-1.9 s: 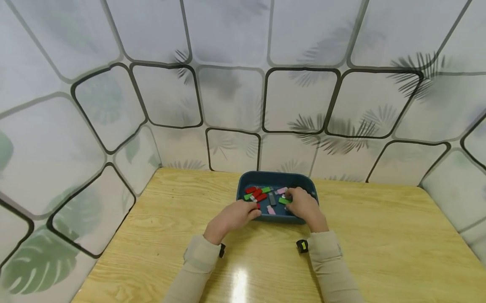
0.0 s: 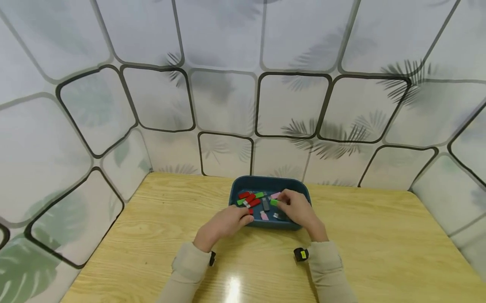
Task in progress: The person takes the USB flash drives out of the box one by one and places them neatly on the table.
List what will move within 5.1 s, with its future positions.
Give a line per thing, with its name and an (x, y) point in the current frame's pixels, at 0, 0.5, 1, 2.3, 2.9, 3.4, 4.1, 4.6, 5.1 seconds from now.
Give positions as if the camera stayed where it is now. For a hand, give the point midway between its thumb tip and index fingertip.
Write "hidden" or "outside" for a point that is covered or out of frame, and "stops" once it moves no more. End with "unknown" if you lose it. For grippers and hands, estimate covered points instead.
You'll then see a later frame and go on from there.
green USB flash drive: (275, 203) (277, 206) (279, 230) (294, 253) (291, 248) hidden hidden (294, 247) (294, 247)
right hand: (277, 202) (280, 201) (278, 221) (289, 245) (291, 249) (289, 249) (279, 248) (278, 207) (275, 211)

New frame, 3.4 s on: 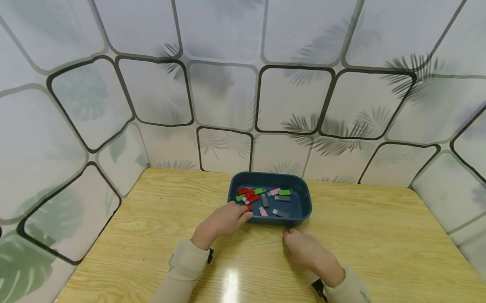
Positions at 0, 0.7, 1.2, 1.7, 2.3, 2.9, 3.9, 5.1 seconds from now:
right hand: (289, 246) (279, 246) (277, 204) (275, 208) (277, 214) (277, 212) (270, 218) (272, 222)

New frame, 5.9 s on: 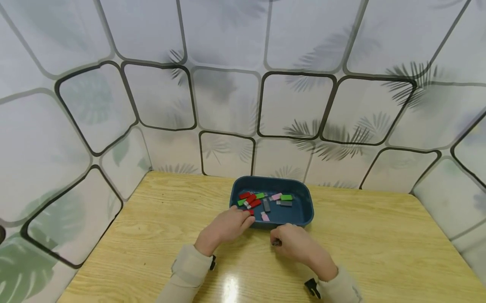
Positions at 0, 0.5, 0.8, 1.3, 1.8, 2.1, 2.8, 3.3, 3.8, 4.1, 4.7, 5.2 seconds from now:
gray USB flash drive: (276, 242) (282, 251) (283, 252) (285, 253) (287, 253) (289, 253) stops
right hand: (274, 246) (278, 255) (279, 256) (281, 256) (284, 257) (285, 259) (286, 256) (287, 256) (285, 256) (279, 240) (275, 207) (264, 215)

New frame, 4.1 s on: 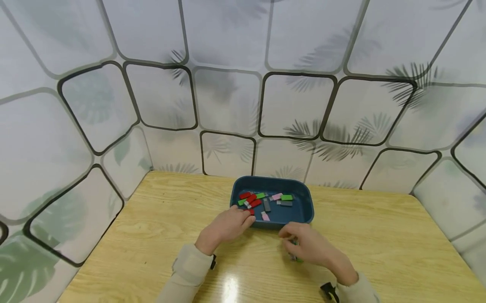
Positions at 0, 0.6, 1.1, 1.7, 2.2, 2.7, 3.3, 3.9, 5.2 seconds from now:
gray USB flash drive: (267, 205) (267, 205) (267, 205) (266, 204) (265, 203) (268, 203) (272, 197) (273, 246) (277, 251)
right hand: (279, 240) (275, 207) (265, 215) (267, 208) (263, 205) (265, 206) (271, 198) (267, 237) (274, 239)

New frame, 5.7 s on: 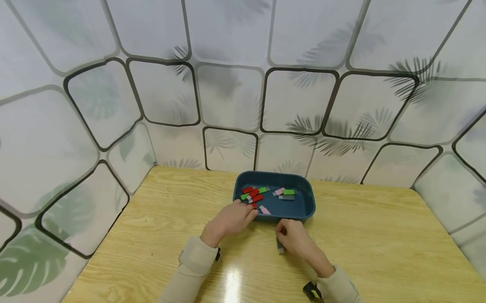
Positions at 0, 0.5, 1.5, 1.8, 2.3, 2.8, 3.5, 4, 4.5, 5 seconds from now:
right hand: (277, 234) (275, 237) (276, 250) (276, 246) (279, 245) (273, 237) (272, 209) (273, 198) (273, 200) (276, 200)

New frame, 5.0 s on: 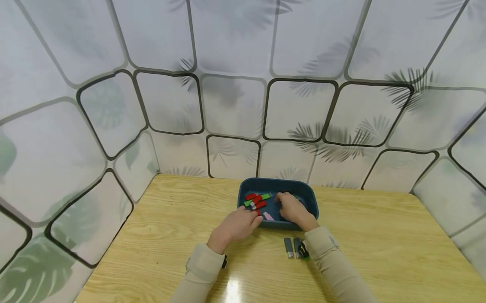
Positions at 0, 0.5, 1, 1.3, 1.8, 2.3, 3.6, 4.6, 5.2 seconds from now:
gray USB flash drive: hidden hidden hidden hidden (286, 207) (288, 203) (296, 209) (283, 233) (278, 240)
right hand: (279, 206) (278, 206) (283, 207) (283, 207) (285, 207) (283, 205) (284, 206) (278, 235) (274, 243)

